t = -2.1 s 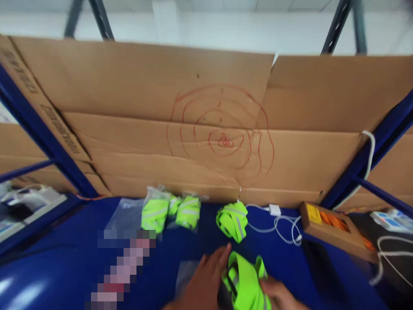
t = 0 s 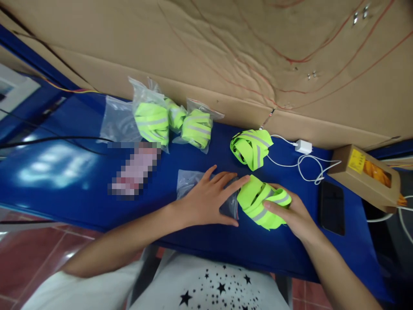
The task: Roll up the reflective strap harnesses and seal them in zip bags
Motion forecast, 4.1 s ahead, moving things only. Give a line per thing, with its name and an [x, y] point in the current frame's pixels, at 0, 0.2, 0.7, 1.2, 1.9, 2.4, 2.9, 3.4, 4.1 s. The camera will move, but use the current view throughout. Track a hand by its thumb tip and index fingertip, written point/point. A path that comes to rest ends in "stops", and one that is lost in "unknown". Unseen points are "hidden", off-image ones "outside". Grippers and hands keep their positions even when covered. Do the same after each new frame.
neon green reflective strap harness: [263, 203] [260, 211] [256, 215] [259, 214] [244, 202] [246, 212] [255, 240] [238, 228] [223, 229]
clear zip bag: [205, 193] [208, 188] [208, 191] [213, 188] [212, 172] [216, 191] [249, 234] [244, 215] [228, 220]
left hand: [237, 226]/[248, 176] [242, 223]/[252, 178] [240, 233]/[259, 195] [247, 216]/[276, 207] [233, 192]/[247, 182] [245, 225]/[249, 202] [273, 268]/[272, 235] [261, 207]/[263, 178] [243, 201]/[246, 198]
right hand: [263, 201]/[260, 187] [259, 211]/[257, 192] [250, 217]/[250, 199] [262, 213]/[253, 197] [258, 203]/[246, 193] [250, 218]/[246, 217] [265, 218]/[263, 221] [262, 237]/[261, 197] [265, 234]/[258, 225]

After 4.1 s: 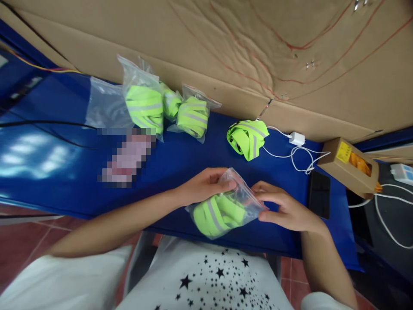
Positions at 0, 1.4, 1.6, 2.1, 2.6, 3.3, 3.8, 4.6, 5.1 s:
neon green reflective strap harness: [219, 214] [223, 204] [224, 206] [227, 211] [229, 216] [229, 216] [230, 221] stops
clear zip bag: [225, 206] [225, 197] [226, 199] [228, 203] [229, 210] [230, 210] [231, 216] [227, 221] [230, 217]
left hand: [240, 187]/[242, 185] [228, 163]/[234, 169] [234, 174]/[236, 169] [240, 196]/[242, 170] [242, 212]/[246, 171] [234, 179]/[238, 183] [238, 185]/[240, 188] [239, 190]/[240, 191] [239, 185]/[243, 185]
right hand: [259, 217]/[253, 210] [255, 180]/[257, 186] [255, 181]/[257, 186] [252, 184]/[254, 188] [249, 188]/[251, 190] [246, 186]/[247, 190] [244, 188]/[244, 190] [245, 193]/[241, 194] [251, 193]/[250, 194]

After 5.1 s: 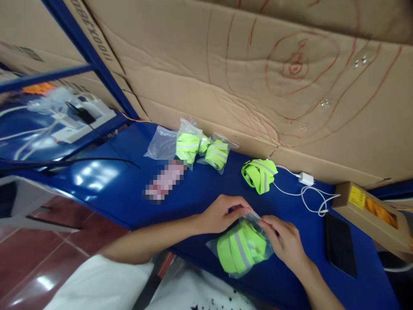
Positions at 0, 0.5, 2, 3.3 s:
neon green reflective strap harness: [241, 247] [248, 204] [242, 187] [231, 190]
clear zip bag: [241, 244] [248, 201] [245, 188] [234, 195]
bagged neon green harness: [187, 146] [190, 145] [243, 157] [243, 157]
left hand: [251, 211]/[254, 213] [201, 143]/[177, 118] [231, 189]/[236, 180] [242, 224]/[233, 218]
right hand: [262, 223]/[260, 223] [269, 184]/[264, 183] [264, 181]/[262, 183] [243, 216]/[243, 220]

